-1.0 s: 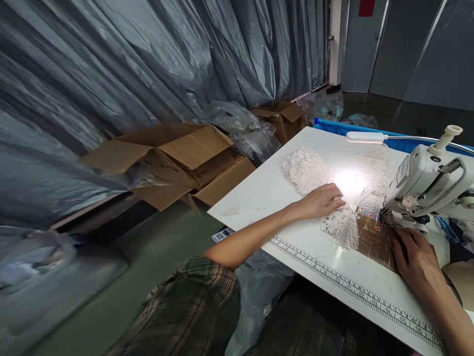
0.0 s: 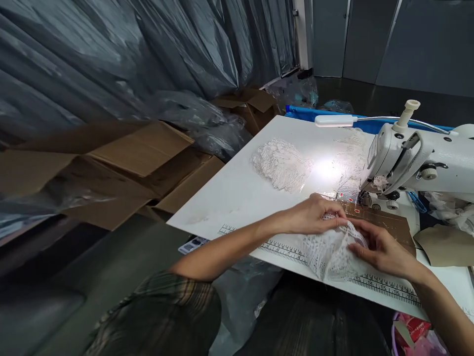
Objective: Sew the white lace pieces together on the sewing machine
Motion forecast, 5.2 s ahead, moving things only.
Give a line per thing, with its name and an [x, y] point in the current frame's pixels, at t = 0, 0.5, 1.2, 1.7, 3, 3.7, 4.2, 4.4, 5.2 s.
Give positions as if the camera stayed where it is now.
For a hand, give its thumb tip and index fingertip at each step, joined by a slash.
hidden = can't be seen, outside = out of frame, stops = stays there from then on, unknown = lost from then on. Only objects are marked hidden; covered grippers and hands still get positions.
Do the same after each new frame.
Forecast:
white lace piece: [332, 251] [340, 232] [335, 225] [335, 208] [340, 216] [344, 213] [344, 216] [344, 214] [345, 207]
left hand: [347, 225]/[346, 226] [348, 228]/[353, 228] [349, 219]/[347, 216] [353, 199]/[354, 191] [345, 226]/[350, 219] [351, 217]/[345, 217] [352, 212]/[352, 207] [351, 224]/[359, 203] [348, 217]/[349, 217]
right hand: [346, 244]/[338, 220] [371, 214]/[363, 208] [349, 225]/[347, 229] [348, 217]/[357, 217] [361, 232]/[349, 229] [365, 233]/[351, 229] [368, 225]/[354, 216] [359, 230]/[345, 218] [364, 233]/[347, 227]

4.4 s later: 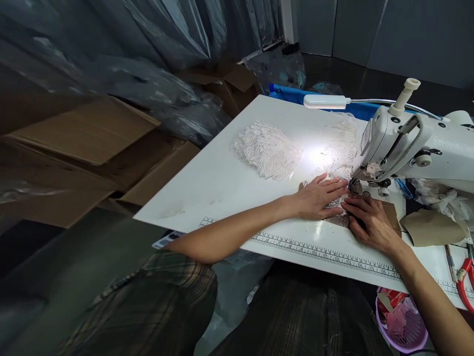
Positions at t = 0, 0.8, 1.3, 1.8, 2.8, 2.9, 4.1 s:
white lace piece: [335, 203] [336, 196] [337, 197] [336, 196] [334, 199] [335, 199] [337, 190]
left hand: [342, 212]/[349, 192] [339, 206]/[339, 206] [335, 204]/[335, 209] [339, 207]/[339, 209] [341, 201]/[344, 191] [339, 203]/[339, 196] [341, 207]/[348, 193]
right hand: [349, 218]/[336, 206] [354, 220]/[338, 215] [355, 220]/[338, 215] [354, 220]/[338, 216] [362, 206]/[352, 199] [362, 206]/[351, 199] [346, 218]/[335, 205]

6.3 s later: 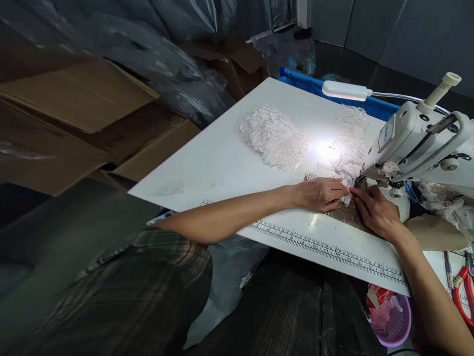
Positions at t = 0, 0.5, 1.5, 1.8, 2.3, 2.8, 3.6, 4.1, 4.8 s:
left hand: [340, 197]/[339, 202] [339, 195]/[342, 200] [340, 198]/[343, 191] [340, 198]/[343, 193] [341, 201]/[349, 189] [345, 198]/[348, 190] [345, 194]/[351, 191] stops
right hand: [355, 197]/[349, 188] [361, 204]/[349, 192] [355, 212]/[341, 201] [355, 212]/[341, 201] [355, 212]/[341, 201] [355, 212]/[341, 202] [364, 205]/[354, 196] [357, 210]/[347, 202] [365, 207]/[354, 196]

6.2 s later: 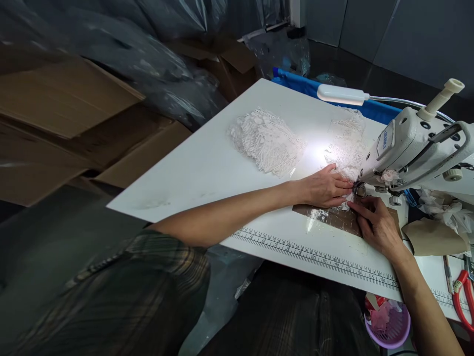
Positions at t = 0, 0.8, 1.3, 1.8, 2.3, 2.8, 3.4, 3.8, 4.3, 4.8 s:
white lace piece: [344, 181] [346, 180] [347, 174] [347, 175] [347, 176] [348, 173] [348, 167] stops
small blue thread snips: [410, 198] [410, 198] [410, 198] [410, 198] [410, 198] [408, 194] [383, 199] [364, 203] [358, 188] [354, 186]
left hand: [345, 199]/[352, 197] [347, 194]/[348, 198] [349, 189]/[347, 191] [349, 191]/[347, 195] [347, 197]/[344, 200] [348, 193]/[351, 194] [353, 191]/[353, 184] [351, 191]/[356, 179] [349, 187]/[356, 174] [348, 185]/[355, 171]
right hand: [360, 213]/[346, 203] [359, 212]/[346, 201] [371, 205]/[361, 191] [362, 209]/[355, 204] [362, 212]/[350, 203] [401, 197]/[400, 185] [406, 188]/[402, 191] [366, 206]/[367, 211] [356, 191]/[360, 195] [353, 185]/[356, 189]

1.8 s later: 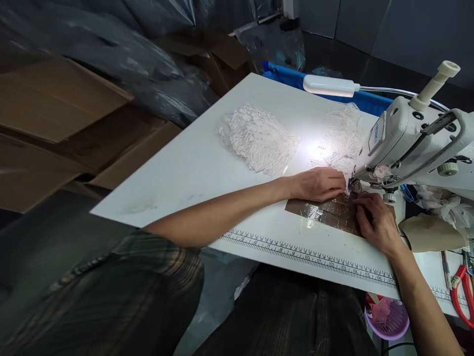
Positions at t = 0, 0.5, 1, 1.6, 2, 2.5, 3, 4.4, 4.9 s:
white lace piece: [341, 172] [341, 173] [342, 169] [342, 163] [341, 163] [341, 164] [341, 163] [334, 183] [341, 174]
small blue thread snips: [407, 194] [407, 194] [405, 189] [378, 196] [359, 200] [353, 185] [349, 182] [398, 204] [395, 202]
left hand: [343, 188]/[342, 192] [342, 194]/[340, 197] [343, 190]/[346, 191] [348, 188]/[348, 181] [346, 189]/[352, 175] [343, 184]/[351, 171] [343, 182]/[350, 167] [344, 174]/[344, 178] [343, 190]/[341, 193]
right hand: [358, 206]/[350, 201] [358, 210]/[346, 200] [398, 193]/[397, 180] [404, 184]/[400, 186] [362, 204]/[363, 208] [351, 188]/[357, 192] [348, 182]/[352, 186] [375, 202]/[368, 199] [357, 210]/[347, 198]

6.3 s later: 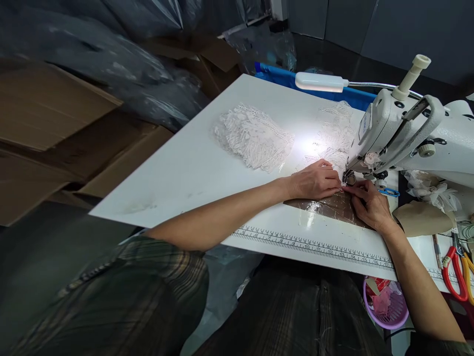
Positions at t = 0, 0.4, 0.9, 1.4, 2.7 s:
white lace piece: [335, 166] [336, 164] [335, 164] [333, 159] [324, 155]
left hand: [339, 188]/[337, 190] [337, 192]/[336, 192] [333, 193]/[336, 192] [335, 195]/[339, 183] [329, 173]/[325, 163]
right hand: [353, 195]/[342, 187] [351, 198]/[341, 188] [351, 199]/[340, 186] [354, 194]/[353, 183] [372, 189]/[369, 185]

